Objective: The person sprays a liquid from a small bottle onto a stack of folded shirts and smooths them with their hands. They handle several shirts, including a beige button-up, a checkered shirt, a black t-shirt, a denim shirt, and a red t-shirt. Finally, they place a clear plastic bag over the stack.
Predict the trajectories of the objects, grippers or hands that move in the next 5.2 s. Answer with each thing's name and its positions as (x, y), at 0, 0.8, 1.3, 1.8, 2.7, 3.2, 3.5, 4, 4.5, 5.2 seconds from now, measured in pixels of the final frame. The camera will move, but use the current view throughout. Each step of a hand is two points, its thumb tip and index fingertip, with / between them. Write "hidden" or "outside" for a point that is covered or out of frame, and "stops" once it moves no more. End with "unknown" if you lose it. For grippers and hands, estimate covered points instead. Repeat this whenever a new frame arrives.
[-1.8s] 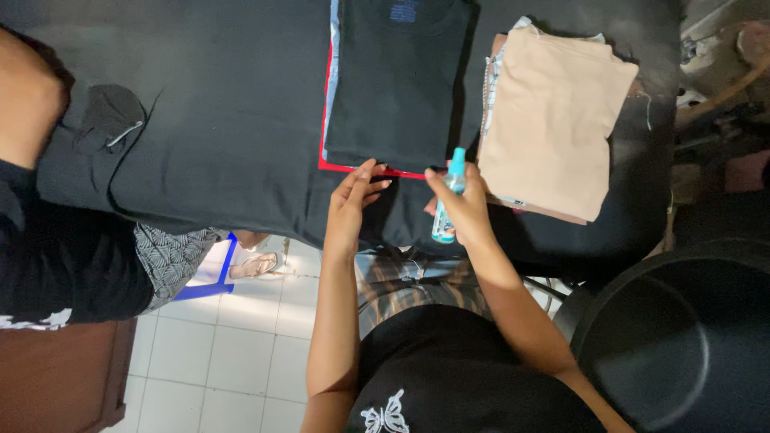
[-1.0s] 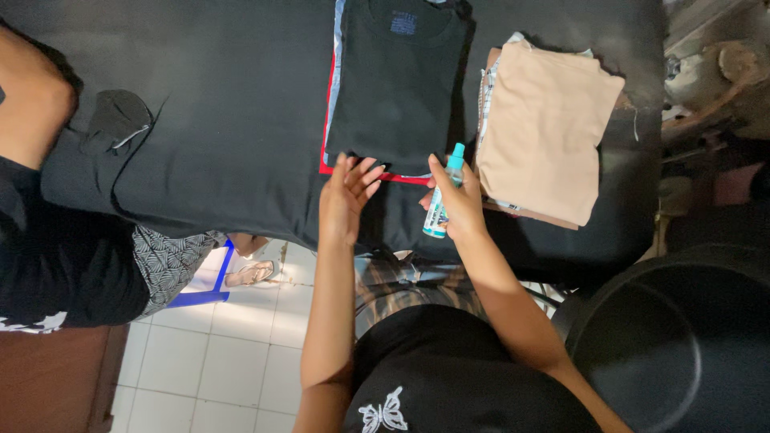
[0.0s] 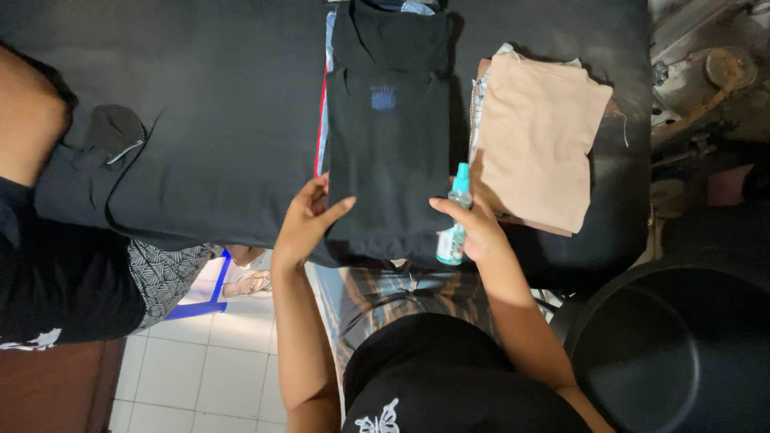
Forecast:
small spray bottle with teal cap: (455, 216) (507, 207) (607, 228) (602, 224) (587, 156) (586, 160) (626, 134) (607, 154) (585, 178) (605, 200)
black crew-neck t-shirt with blue label: (387, 154) (446, 165) (555, 151) (552, 152) (558, 147) stops
left hand: (348, 200)/(329, 177) (397, 180)/(394, 139) (498, 169)/(489, 140) (507, 153)/(490, 132) (563, 146)/(562, 108) (571, 159)/(556, 109) (571, 168)/(553, 109) (564, 158)/(546, 109) (553, 145)/(554, 108) (579, 205)/(551, 141)
right hand: (440, 201)/(452, 182) (478, 201)/(492, 170) (585, 199)/(604, 184) (582, 196)/(604, 181) (575, 142)/(592, 133) (574, 149)/(588, 137) (615, 118)/(628, 108) (592, 143)/(604, 139) (576, 163)/(582, 170) (628, 139)/(596, 174)

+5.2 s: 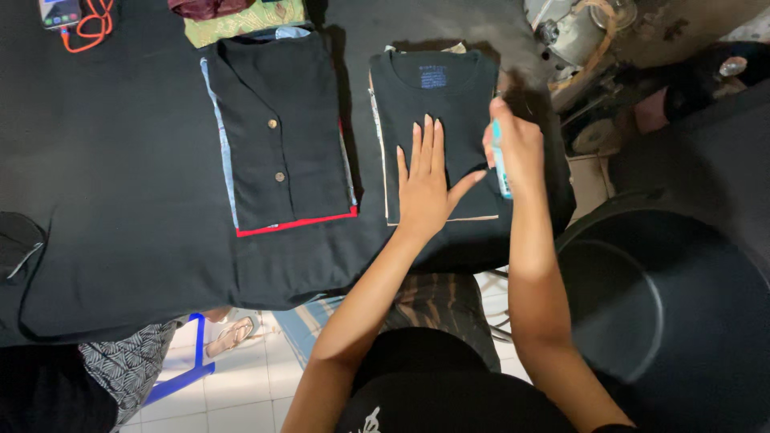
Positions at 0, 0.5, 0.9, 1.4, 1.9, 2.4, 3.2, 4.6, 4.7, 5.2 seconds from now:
small spray bottle with teal cap: (500, 162) (492, 127) (495, 159) (497, 192) (461, 214) (374, 246) (369, 234) (379, 230) (386, 229) (410, 199)
black buttoned V-neck top: (280, 132) (280, 132) (280, 132) (280, 132) (280, 132) (280, 132) (269, 136) (298, 180) (303, 185) (334, 188)
left hand: (480, 174)/(432, 123) (481, 179)/(417, 122) (435, 163)/(397, 117) (394, 150)/(395, 126) (326, 215)/(340, 202) (292, 229)/(300, 213) (248, 231)/(255, 228) (280, 222)/(253, 204) (283, 230)/(258, 205) (303, 213)/(286, 167)
right hand: (498, 100)/(486, 139) (448, 100)/(470, 123) (440, 140)/(482, 136) (454, 174)/(484, 175) (439, 193)/(435, 177) (351, 217)/(349, 210) (342, 211)/(344, 203) (349, 213)/(346, 200) (355, 212)/(353, 195) (381, 178)/(368, 147)

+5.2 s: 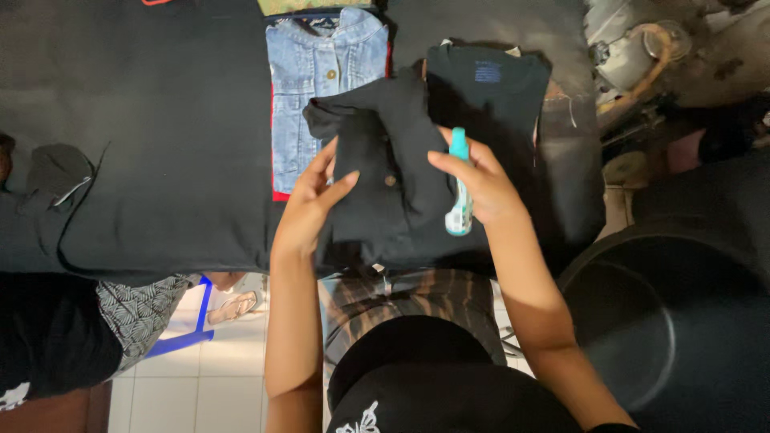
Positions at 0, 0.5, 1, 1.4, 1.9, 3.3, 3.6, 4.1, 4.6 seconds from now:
small spray bottle with teal cap: (458, 184) (572, 140) (564, 197) (561, 209) (552, 143) (546, 161) (528, 119) (560, 84) (543, 179)
black buttoned V-neck top: (387, 162) (504, 81) (504, 113) (503, 119) (495, 115) stops
left hand: (357, 179)/(347, 135) (455, 109)/(444, 58) (459, 149)/(444, 110) (459, 158)/(444, 120) (512, 123)/(506, 85) (465, 151)/(455, 112) (461, 167)/(453, 127) (465, 176)/(456, 138) (462, 174)/(453, 137)
right hand: (435, 158)/(425, 130) (560, 104)/(572, 69) (551, 165)/(566, 149) (542, 175)/(554, 164) (542, 135)/(551, 112) (556, 113)/(532, 149) (507, 100)/(521, 132) (543, 59)/(549, 98) (504, 160)/(523, 172)

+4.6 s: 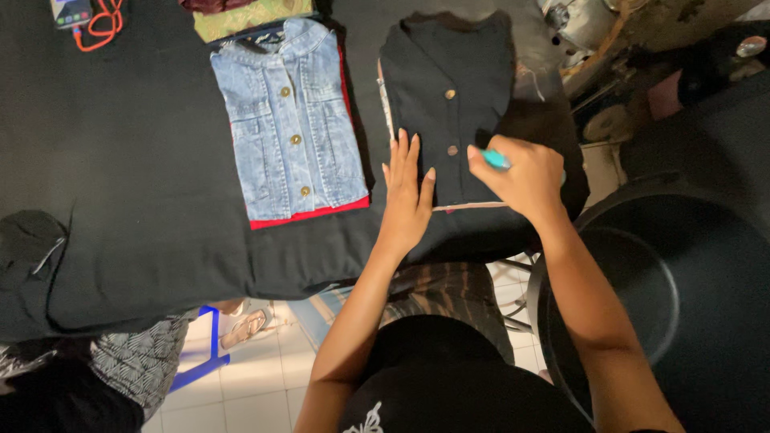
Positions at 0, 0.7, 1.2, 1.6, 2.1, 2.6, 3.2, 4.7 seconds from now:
small spray bottle with teal cap: (511, 165) (381, 234) (382, 214) (384, 203) (381, 202) (378, 198) (457, 70) (534, 188)
light blue denim shirt: (291, 123) (291, 123) (294, 118) (286, 130) (289, 139) (289, 151) (341, 59) (467, 100)
left hand: (432, 172)/(417, 136) (307, 222)/(295, 210) (271, 203)/(273, 200) (263, 207)/(266, 213) (274, 187)/(271, 194) (265, 200)/(276, 188) (261, 56)/(271, 37) (424, 146)/(416, 125)
right hand: (469, 152)/(492, 160) (365, 214)/(365, 202) (364, 186)/(369, 185) (358, 188)/(365, 175) (352, 185)/(358, 182) (346, 178)/(342, 166) (439, 20)/(438, 7) (516, 166)/(515, 142)

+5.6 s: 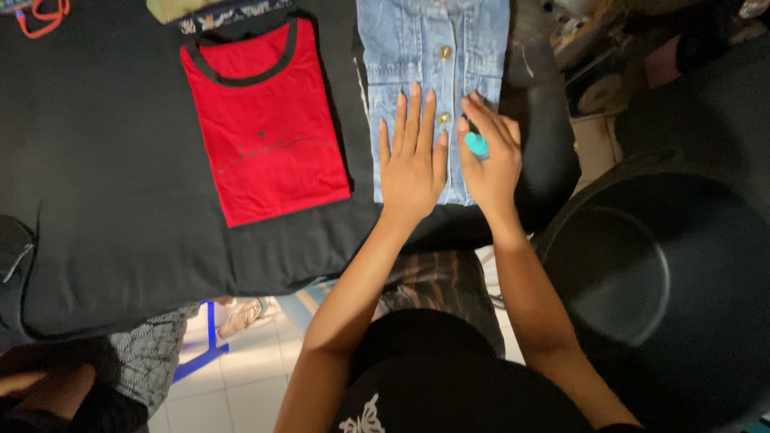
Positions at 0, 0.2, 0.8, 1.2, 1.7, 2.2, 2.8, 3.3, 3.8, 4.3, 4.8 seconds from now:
small spray bottle with teal cap: (478, 144) (480, 135) (523, 173) (513, 131) (480, 67) (498, 55) (485, 138) (527, 161) (399, 231) (359, 202) (364, 233)
red t-shirt with black collar: (267, 126) (267, 126) (267, 126) (267, 126) (267, 126) (267, 126) (267, 126) (267, 126) (267, 126) (276, 115) (271, 142)
left hand: (442, 138)/(428, 96) (441, 131)/(428, 90) (462, 156)/(414, 105) (462, 157)/(412, 109) (452, 155)/(406, 109) (447, 156)/(405, 112) (383, 140)/(382, 108) (405, 144)/(400, 111) (252, 194)/(245, 178) (243, 194)/(232, 195) (249, 237)/(241, 239)
right hand: (461, 124)/(466, 104) (460, 118)/(463, 97) (586, 120)/(530, 136) (545, 70)/(501, 119) (419, 49)/(451, 62) (444, 26)/(468, 47) (421, 144)/(458, 136) (480, 125)/(497, 148) (405, 186)/(377, 211) (327, 190)/(346, 164) (338, 217)/(349, 188)

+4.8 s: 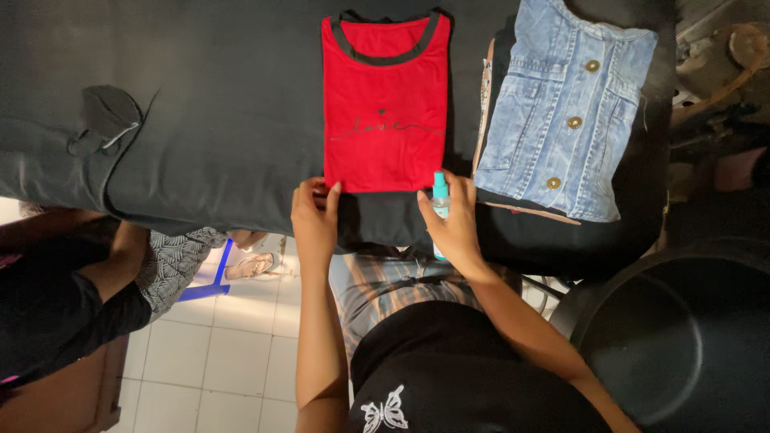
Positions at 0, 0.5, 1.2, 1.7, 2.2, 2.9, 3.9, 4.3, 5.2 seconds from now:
small spray bottle with teal cap: (440, 216) (444, 205) (529, 186) outside (607, 236) (612, 258) (666, 198) (611, 177) (613, 96)
red t-shirt with black collar: (385, 106) (385, 107) (389, 159) (593, 26) (562, 99) (558, 125) (561, 117) stops
left hand: (334, 184)/(324, 183) (333, 176)/(326, 181) (272, 160)/(296, 131) outside (474, 153)/(490, 142) (478, 188)/(483, 170) (552, 139)/(556, 89) (568, 161)/(559, 108) (561, 170)/(524, 122)
right hand: (421, 194)/(442, 171) (424, 179)/(437, 181) (501, 164)/(502, 143) outside (602, 202)/(605, 195) (595, 229)/(601, 223) (639, 175)/(675, 161) (596, 159)/(607, 166) (549, 69)/(577, 88)

